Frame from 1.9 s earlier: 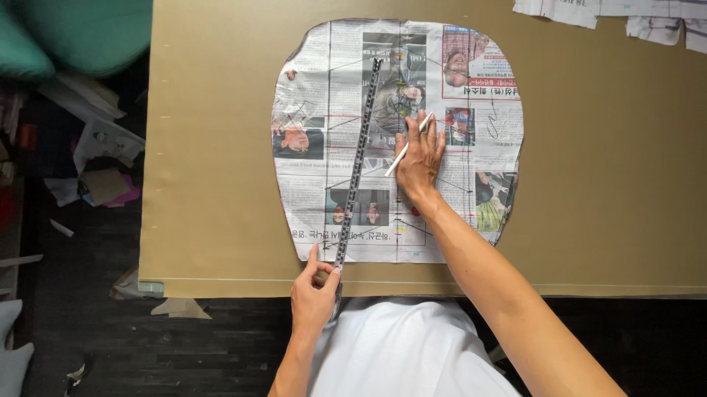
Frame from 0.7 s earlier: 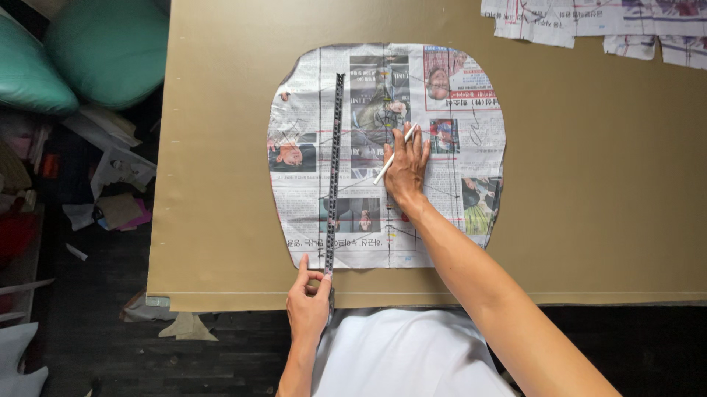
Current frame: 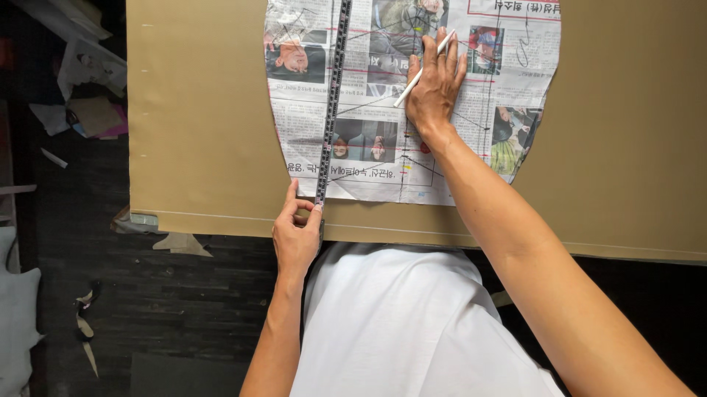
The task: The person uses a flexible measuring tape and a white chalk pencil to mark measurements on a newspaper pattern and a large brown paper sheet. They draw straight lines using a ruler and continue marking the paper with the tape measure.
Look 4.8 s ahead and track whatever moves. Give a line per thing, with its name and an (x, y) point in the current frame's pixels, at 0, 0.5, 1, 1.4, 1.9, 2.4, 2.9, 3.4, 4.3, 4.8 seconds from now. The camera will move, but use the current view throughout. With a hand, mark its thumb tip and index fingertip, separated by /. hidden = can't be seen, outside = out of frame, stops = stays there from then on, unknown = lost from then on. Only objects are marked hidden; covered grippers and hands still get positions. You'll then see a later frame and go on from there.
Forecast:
rounded newspaper pattern: (407, 72) (448, 90) (542, 112) (542, 81) stops
black tape measure: (331, 110) (304, 105) (384, 97) (476, 88) (418, 177) (543, 151) (541, 81) stops
white chalk pencil: (424, 68) (464, 95) (560, 121) outside outside outside (403, 288) (341, 262) (356, 264) (350, 259)
long metal ruler: hidden hidden outside outside outside outside (317, 60) (282, 104) (315, 97) (275, 26)
left hand: (318, 208)/(314, 215) (300, 221)/(298, 226) (318, 194)/(316, 198) (395, 181)/(388, 186) (522, 160)/(518, 119) (530, 177)/(559, 156) (308, 81)/(303, 47) (332, 22)/outside (333, 30)/outside (337, 23)/outside
right hand: (414, 63)/(427, 42) (452, 84)/(471, 61) (549, 108)/(570, 91) outside outside (704, 257)/outside (389, 261)/(414, 243) (336, 236)/(349, 228) (358, 240)/(366, 232) (351, 237)/(359, 228)

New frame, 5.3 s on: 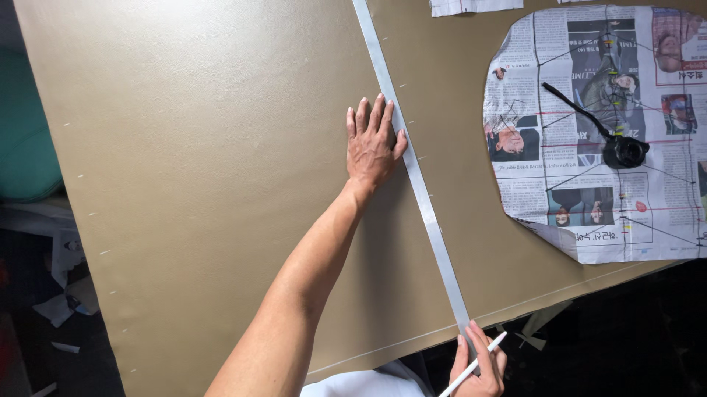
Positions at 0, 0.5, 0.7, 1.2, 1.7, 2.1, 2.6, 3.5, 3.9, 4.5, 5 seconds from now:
white chalk pencil: (474, 364) (470, 368) (471, 376) (470, 373) (497, 311) (471, 278) (404, 28) (472, 371) outside outside outside
long metal ruler: (409, 154) (415, 172) (417, 190) (413, 188) (411, 190) (416, 194) (406, 149) (400, 177) (278, 204) (249, 225) (249, 215)
left hand: (402, 134)/(388, 101) (403, 138)/(392, 107) (417, 150)/(388, 107) (408, 198)/(382, 113) (406, 196)/(385, 111) (412, 199)/(388, 114) (413, 199)/(397, 113) (407, 190)/(375, 114) (287, 176)/(243, 132) (249, 213)/(206, 136) (255, 216)/(219, 131)
right hand: (461, 337)/(467, 330) (463, 343)/(468, 335) (461, 348)/(466, 341) (459, 343)/(463, 336) (488, 289)/(480, 274) (460, 266)/(457, 255) (394, 21)/(393, 25) (438, 375)/(460, 357) (350, 396)/(359, 378) outside outside/(288, 390)

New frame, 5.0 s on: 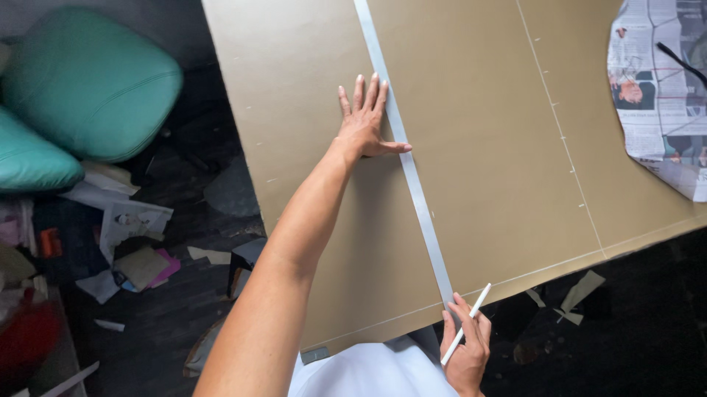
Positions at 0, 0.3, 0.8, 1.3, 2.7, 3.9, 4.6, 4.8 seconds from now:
white chalk pencil: (465, 324) (471, 323) (467, 320) (464, 318) (388, 36) (569, 335) (509, 257) (515, 260)
long metal ruler: (404, 152) (410, 153) (409, 151) (403, 143) (391, 149) (380, 200) (285, 317) (298, 305)
left hand: (405, 155)/(379, 80) (406, 162)/(383, 78) (405, 159)/(384, 76) (400, 157)/(378, 70) (392, 179)/(371, 94) (389, 230)/(362, 206) (288, 328)/(273, 326) (285, 313)/(223, 324)
right hand: (445, 311)/(451, 300) (451, 313)/(457, 301) (449, 311)/(453, 299) (445, 305)/(449, 295) (378, 28)/(371, 28) (556, 325)/(554, 325) (496, 271)/(493, 258) (495, 271)/(494, 259)

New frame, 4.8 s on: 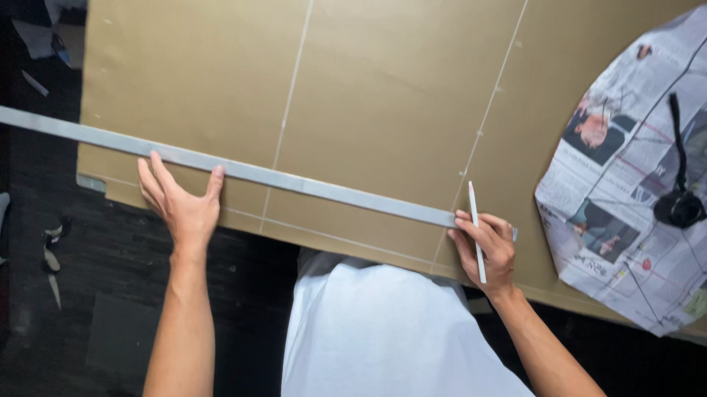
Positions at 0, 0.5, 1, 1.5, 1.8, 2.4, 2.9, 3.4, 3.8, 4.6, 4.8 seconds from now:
white chalk pencil: (477, 232) (477, 230) (487, 232) (489, 230) (488, 231) (485, 220) (412, 197) (248, 173) (107, 157) (488, 214) (484, 198)
long metal ruler: (237, 170) (239, 165) (273, 166) (273, 166) (268, 165) (247, 160) (232, 164) (207, 175) (209, 186) (235, 156) (240, 149)
left hand: (224, 170)/(151, 150) (239, 167)/(155, 141) (250, 161)/(169, 132) (251, 162)/(169, 133) (250, 162)/(167, 135) (264, 172)/(159, 139) (267, 175)/(156, 146) (256, 182)/(139, 166) (259, 194)/(148, 175) (253, 166)/(144, 134) (250, 155)/(142, 127)
right hand: (452, 232)/(458, 221) (458, 228)/(461, 223) (465, 227)/(468, 220) (467, 224)/(471, 218) (464, 223)/(468, 219) (461, 219)/(465, 211) (410, 198)/(392, 184) (241, 176)/(229, 168) (95, 165)/(88, 155) (465, 230)/(466, 209) (458, 206)/(460, 196)

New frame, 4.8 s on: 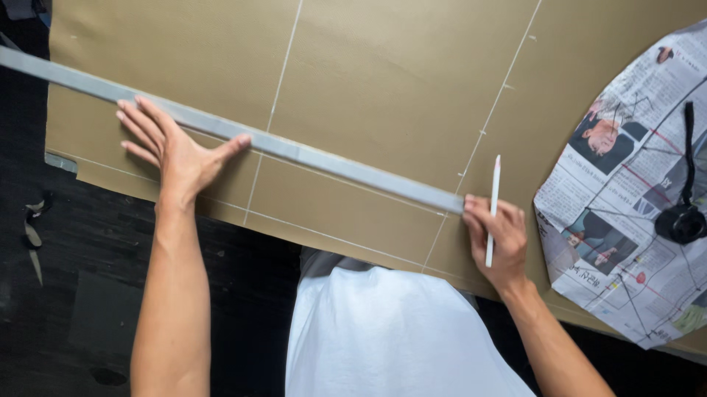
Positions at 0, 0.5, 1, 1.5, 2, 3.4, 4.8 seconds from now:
white chalk pencil: (493, 211) (507, 203) (512, 209) (510, 209) (499, 215) (507, 211) (197, 101)
long metal ruler: (237, 135) (236, 121) (262, 129) (255, 126) (226, 115) (232, 122) (208, 124)
left hand: (248, 141)/(133, 98) (258, 126)/(140, 84) (261, 129)/(139, 81) (261, 130)/(143, 82) (255, 128)/(158, 87) (291, 138)/(172, 99) (279, 146)/(150, 111)
right hand: (463, 215)/(468, 206) (477, 201)/(483, 200) (480, 208)/(485, 208) (478, 209)/(484, 209) (470, 214)/(476, 209) (477, 207)/(479, 207) (187, 104)/(182, 98)

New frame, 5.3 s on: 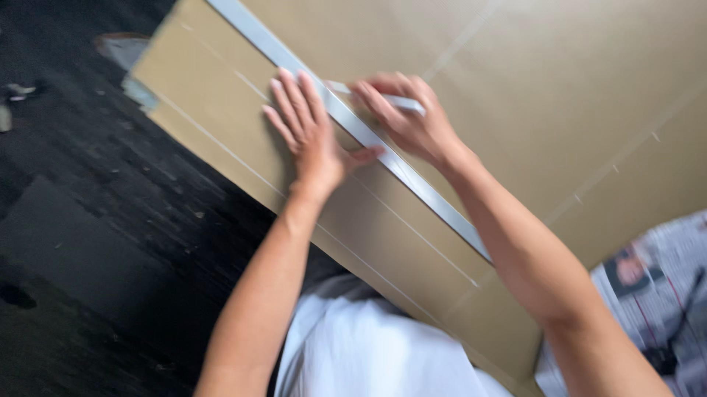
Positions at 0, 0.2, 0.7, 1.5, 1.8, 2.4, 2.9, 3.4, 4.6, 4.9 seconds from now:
white chalk pencil: (376, 96) (551, 265) (560, 284) (569, 266) (566, 267) (555, 268) (557, 270) (479, 163) (479, 164) (597, 291)
long metal ruler: (348, 119) (355, 122) (369, 115) (388, 107) (385, 110) (373, 91) (368, 96) (374, 110) (340, 82) (371, 117)
left hand: (386, 153)/(295, 76) (383, 149)/(293, 68) (386, 146)/(303, 64) (396, 120)/(309, 38) (393, 120)/(307, 41) (394, 125)/(312, 43) (393, 127)/(309, 45) (394, 127)/(304, 48) (393, 130)/(307, 51) (385, 131)/(304, 53)
right hand: (368, 97)/(362, 94) (536, 257)/(522, 245) (531, 284)/(548, 271) (549, 262)/(554, 257) (547, 259)/(551, 253) (539, 258)/(543, 252) (538, 264)/(546, 255) (480, 161)/(466, 149) (474, 166)/(466, 160) (585, 283)/(577, 271)

